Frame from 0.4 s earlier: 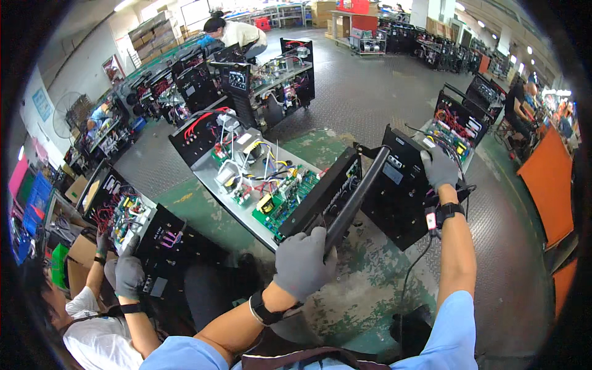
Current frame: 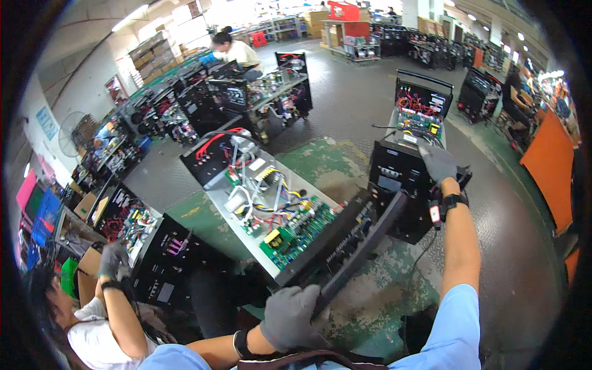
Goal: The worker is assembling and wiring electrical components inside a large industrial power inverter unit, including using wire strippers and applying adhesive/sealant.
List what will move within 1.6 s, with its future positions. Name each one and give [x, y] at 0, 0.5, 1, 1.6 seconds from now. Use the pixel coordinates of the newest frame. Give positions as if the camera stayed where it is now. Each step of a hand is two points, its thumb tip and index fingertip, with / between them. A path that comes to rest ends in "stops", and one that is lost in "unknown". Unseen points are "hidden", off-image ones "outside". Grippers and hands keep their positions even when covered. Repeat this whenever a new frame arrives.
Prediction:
open black inverter unit with handlebar: [282, 211] [274, 212] [263, 207] [270, 224]
open black inverter unit with handlebar: [413, 153] [376, 123] [335, 121] [270, 136]
left hand: [326, 311]/[316, 297] [329, 353]/[336, 308] [344, 356]/[347, 295] [417, 349]/[451, 312]
right hand: [422, 148]/[424, 146] [377, 128]/[379, 125] [386, 129]/[380, 118] [459, 283]/[485, 251]

